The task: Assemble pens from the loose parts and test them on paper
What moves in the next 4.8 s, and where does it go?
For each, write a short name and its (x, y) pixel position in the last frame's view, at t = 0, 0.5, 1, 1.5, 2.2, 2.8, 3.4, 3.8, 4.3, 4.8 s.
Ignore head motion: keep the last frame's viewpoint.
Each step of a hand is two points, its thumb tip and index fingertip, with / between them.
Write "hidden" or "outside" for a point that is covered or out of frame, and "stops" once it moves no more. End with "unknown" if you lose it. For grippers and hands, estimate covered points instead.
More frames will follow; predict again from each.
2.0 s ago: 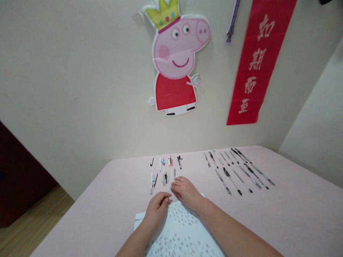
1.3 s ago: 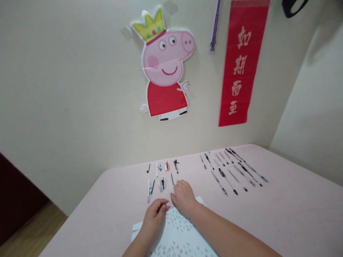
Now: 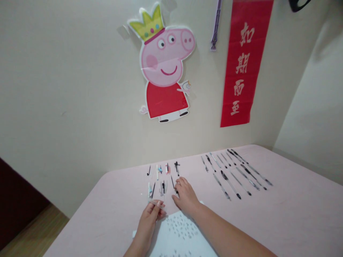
translucent pen barrel: (153, 201) (153, 201) (153, 201) (149, 201) (138, 202) (144, 200) (156, 207) (156, 207) (155, 207) (152, 205)
black ink refill: (173, 183) (173, 184) (174, 185) (172, 184) (165, 200) (163, 203) hidden hidden hidden hidden
left hand: (161, 201)/(163, 205) (160, 201)/(163, 203) (160, 201)/(161, 203) (159, 201)/(159, 203) (145, 199)/(146, 200) (156, 200)/(155, 200) (165, 208)/(166, 206) (164, 207)/(166, 207) (164, 207)/(165, 207) (161, 205)/(160, 203)
right hand: (174, 196)/(174, 190) (177, 193)/(176, 189) (179, 193)/(177, 189) (180, 192)/(177, 193) (178, 206)/(178, 203) (174, 207)/(176, 205) (171, 211)/(166, 204) (170, 211)/(166, 204) (169, 211)/(166, 205) (184, 187)/(183, 190)

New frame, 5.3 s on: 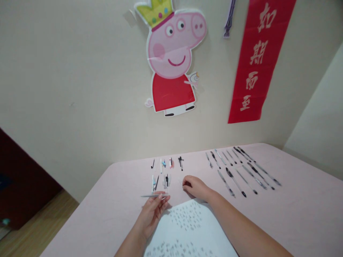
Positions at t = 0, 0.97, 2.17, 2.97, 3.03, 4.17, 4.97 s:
small black pen end plug: (184, 188) (171, 194) stops
right hand: (185, 188)/(183, 188) (171, 199)/(173, 196) (172, 196)/(173, 201) (172, 197)/(170, 198) stops

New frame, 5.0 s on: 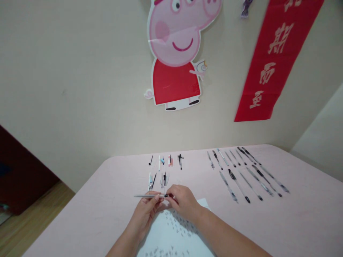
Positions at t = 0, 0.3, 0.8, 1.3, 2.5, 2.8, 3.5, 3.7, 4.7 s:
right hand: (166, 198)/(167, 198) (166, 198)/(167, 199) (167, 198)/(168, 203) (167, 196)/(169, 204) (166, 199)/(167, 201) (167, 200)/(168, 204) (168, 200)/(167, 201) (167, 199)/(169, 206) (167, 203)/(167, 201)

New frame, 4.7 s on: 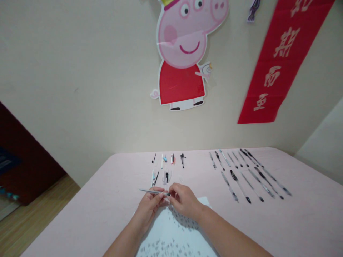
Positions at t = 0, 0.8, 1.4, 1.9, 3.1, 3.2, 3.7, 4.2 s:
small black pen end plug: (169, 194) (168, 193) (168, 194) (168, 194) hidden hidden hidden (167, 202)
right hand: (170, 198)/(169, 197) (169, 197)/(169, 197) (170, 197)/(169, 197) (168, 197)/(169, 197) (170, 196)/(170, 200) (170, 195)/(170, 201) (169, 196)/(171, 201) (171, 192)/(166, 189)

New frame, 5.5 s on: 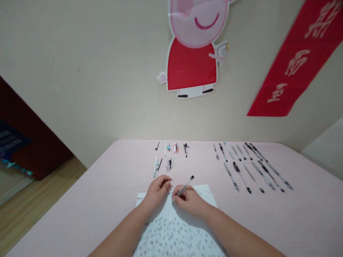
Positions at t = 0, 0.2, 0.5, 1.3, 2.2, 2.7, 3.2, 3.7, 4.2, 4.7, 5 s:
translucent pen barrel: (183, 188) (185, 192) (182, 192) (182, 194) (185, 188) (191, 186) (182, 184) (182, 184) (181, 189) (181, 197) (184, 196)
small black pen end plug: (192, 178) (195, 186) (190, 184) (189, 186) (195, 181) (191, 199) (180, 194) (179, 194) (178, 201) (180, 214) (188, 213)
clear pen cap: (184, 166) (184, 166) (184, 166) (184, 166) (184, 166) hidden hidden hidden hidden (173, 181) (173, 182)
right hand: (173, 198)/(173, 200) (178, 200)/(175, 200) (178, 202)/(175, 203) (178, 202)/(175, 205) (178, 195)/(176, 197) (186, 175)/(182, 173) (183, 176)/(178, 167) (184, 175)/(178, 169) (183, 180)/(175, 173) (178, 186)/(171, 181) (178, 185)/(169, 183)

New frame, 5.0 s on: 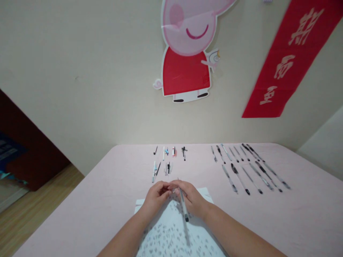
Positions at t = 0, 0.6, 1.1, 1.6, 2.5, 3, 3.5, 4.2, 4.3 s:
translucent pen barrel: (183, 201) (189, 179) (185, 182) (184, 183) (189, 169) (203, 160) (205, 158) (206, 154) (206, 154)
small black pen end plug: (186, 218) (202, 170) (194, 175) (196, 174) (201, 166) hidden hidden hidden hidden
clear pen cap: (171, 187) (172, 190) (174, 189) (175, 190) (180, 173) (201, 156) (204, 153) (205, 149) (205, 149)
left hand: (171, 192)/(173, 189) (171, 191)/(172, 190) (173, 193)/(173, 193) (171, 195)/(173, 196) (171, 190)/(171, 182) (171, 192)/(172, 183) stops
right hand: (176, 189)/(167, 188) (180, 181)/(180, 184) (175, 188)/(177, 190) (174, 188)/(179, 191) (195, 166)/(193, 167) (202, 163)/(200, 160) (204, 165)/(203, 159) (208, 161)/(206, 156) (207, 161)/(206, 156)

